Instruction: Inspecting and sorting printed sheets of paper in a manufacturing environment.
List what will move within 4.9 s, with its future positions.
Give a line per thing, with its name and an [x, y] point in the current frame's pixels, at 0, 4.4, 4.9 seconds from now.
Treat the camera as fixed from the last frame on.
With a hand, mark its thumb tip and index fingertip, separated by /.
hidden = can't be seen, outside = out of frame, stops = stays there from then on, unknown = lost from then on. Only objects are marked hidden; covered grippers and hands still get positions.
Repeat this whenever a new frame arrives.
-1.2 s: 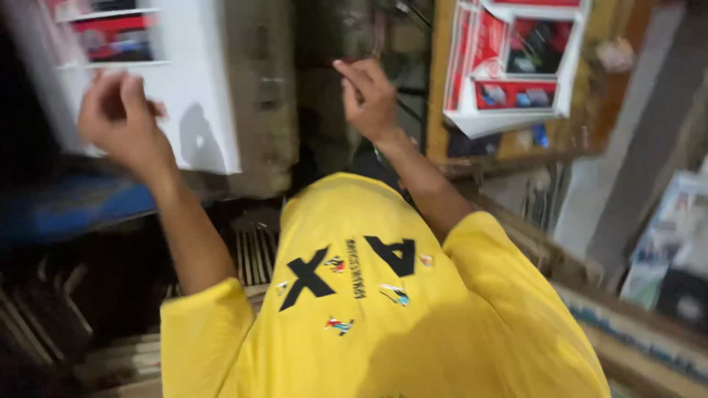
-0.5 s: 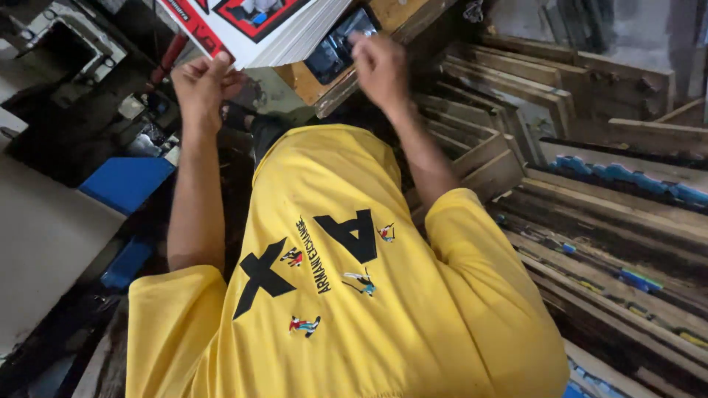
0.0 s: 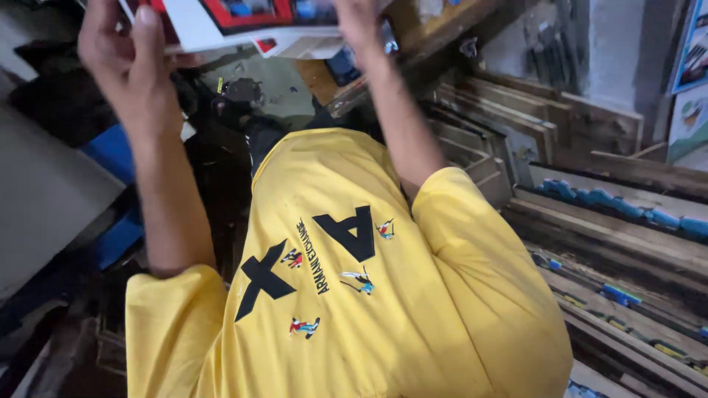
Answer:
red printed sticker sheet: hidden [284, 14] outside
left hand: [140, 16]/outside [213, 42]/[224, 59] [217, 7]/[226, 7]

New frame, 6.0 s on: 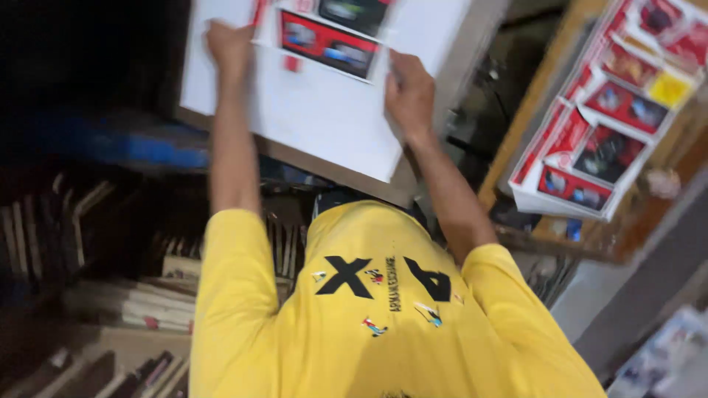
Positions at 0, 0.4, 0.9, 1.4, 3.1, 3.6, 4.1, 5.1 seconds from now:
red printed sticker sheet: [614, 105] [553, 137] [556, 128] [596, 129] hidden hidden hidden hidden
red printed sticker sheet: hidden hidden hidden hidden [640, 183] [517, 125] [573, 148] [347, 39]
left hand: [245, 28]/[231, 31] [310, 106]/[310, 108] [450, 146]/[447, 153] [469, 92]/[467, 89] [552, 261]/[548, 262] [473, 136]/[466, 139] [547, 124]/[542, 129] [292, 66]/[289, 63]
right hand: [398, 75]/[399, 51] [468, 115]/[501, 94] [456, 123]/[468, 110] unknown

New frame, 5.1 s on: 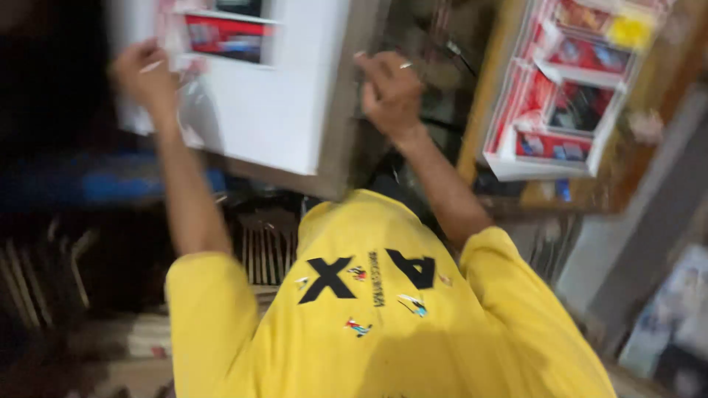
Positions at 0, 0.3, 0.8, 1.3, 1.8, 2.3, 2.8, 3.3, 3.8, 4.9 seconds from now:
red printed sticker sheet: [575, 72] [575, 72] [498, 104] [545, 87] outside outside hidden hidden hidden hidden
red printed sticker sheet: hidden hidden hidden hidden [579, 18] [579, 18] [579, 18] [518, 129] [525, 117] [324, 7]
left hand: [168, 55]/[161, 51] [338, 106]/[347, 121] [411, 104]/[403, 108] [427, 63]/[426, 71] [290, 23]/[298, 33] [198, 6]/[187, 18] [393, 125]/[393, 138] [436, 124]/[429, 129] [482, 95]/[479, 95] [293, 50]/[292, 49]
right hand: [373, 74]/[361, 54] [404, 146]/[403, 134] [492, 149]/[490, 146] unknown

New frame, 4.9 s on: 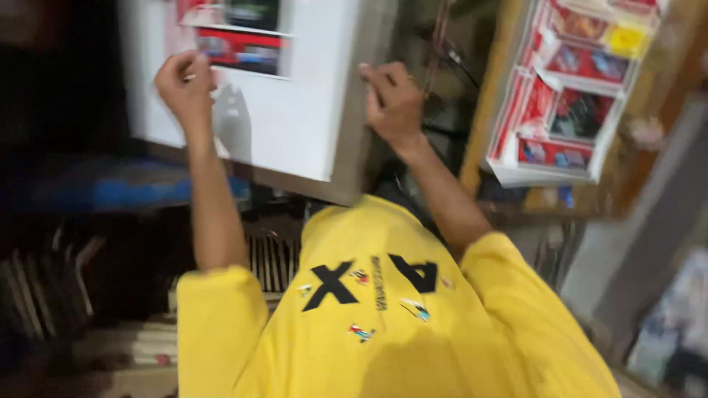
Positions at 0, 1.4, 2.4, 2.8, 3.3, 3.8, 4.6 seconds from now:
red printed sticker sheet: [575, 77] [464, 119] [285, 39] hidden hidden hidden hidden
red printed sticker sheet: hidden hidden [569, 77] [569, 77] [481, 135] [495, 118] [343, 33]
left hand: [207, 62]/[209, 60] [434, 106]/[435, 102] [215, 69]/[206, 69] [401, 151]/[399, 153] [414, 143]/[411, 147] [484, 100]/[482, 102] [264, 31]/[261, 44]
right hand: [372, 83]/[366, 68] [490, 120]/[489, 118] [379, 78]/[389, 80] [411, 172]/[414, 174] [516, 170]/[516, 171] [496, 115]/[498, 112] [388, 58]/[395, 31]

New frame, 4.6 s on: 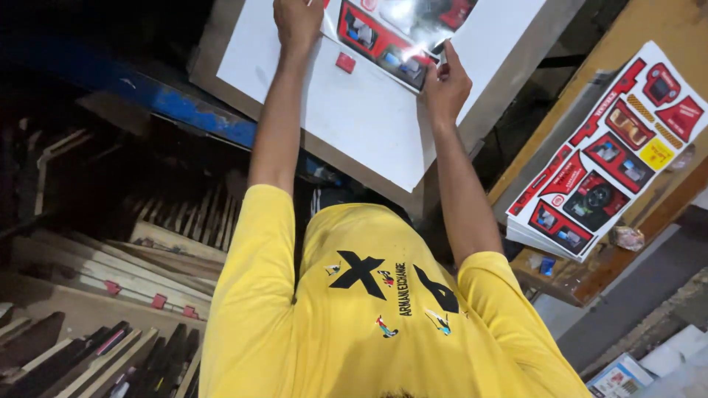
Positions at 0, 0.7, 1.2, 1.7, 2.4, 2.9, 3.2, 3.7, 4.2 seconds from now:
red printed sticker sheet: [608, 155] [549, 183] [551, 163] [534, 179] [389, 45] outside hidden hidden hidden
red printed sticker sheet: hidden hidden hidden hidden [597, 185] [597, 185] [597, 185] [548, 193] [536, 209]
left hand: outside/[308, 1] [305, 279]/[313, 279] [328, 282]/[334, 282] [482, 140]/[480, 147] [311, 19]/[304, 22] [280, 112]/[278, 111] [401, 200]/[400, 202] [451, 218]/[448, 216] [504, 188]/[508, 175]
right hand: [433, 65]/[450, 41] [487, 155]/[523, 139] [483, 148]/[498, 137] unknown

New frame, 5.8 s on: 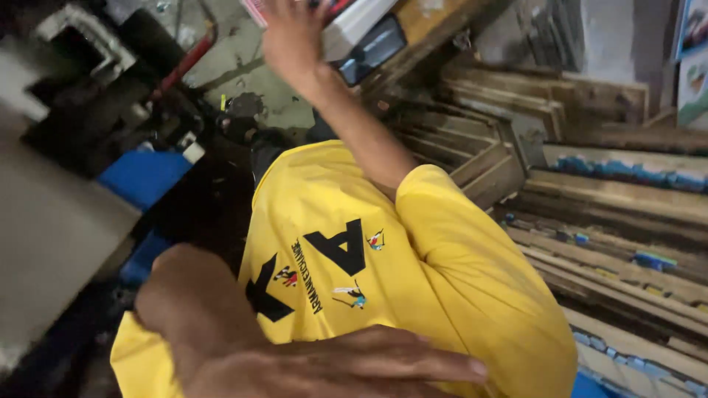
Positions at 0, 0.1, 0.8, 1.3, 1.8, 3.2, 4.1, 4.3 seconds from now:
red printed sticker sheet: hidden [289, 12] [242, 18] [40, 7] outside hidden hidden hidden
red printed sticker sheet: hidden hidden hidden outside outside outside [36, 17] outside
left hand: outside outside/[354, 370] [167, 38]/[188, 33] [34, 76]/[60, 82] [4, 85]/outside [231, 8]/[244, 9] [36, 38]/[32, 51] [39, 76]/[37, 86]

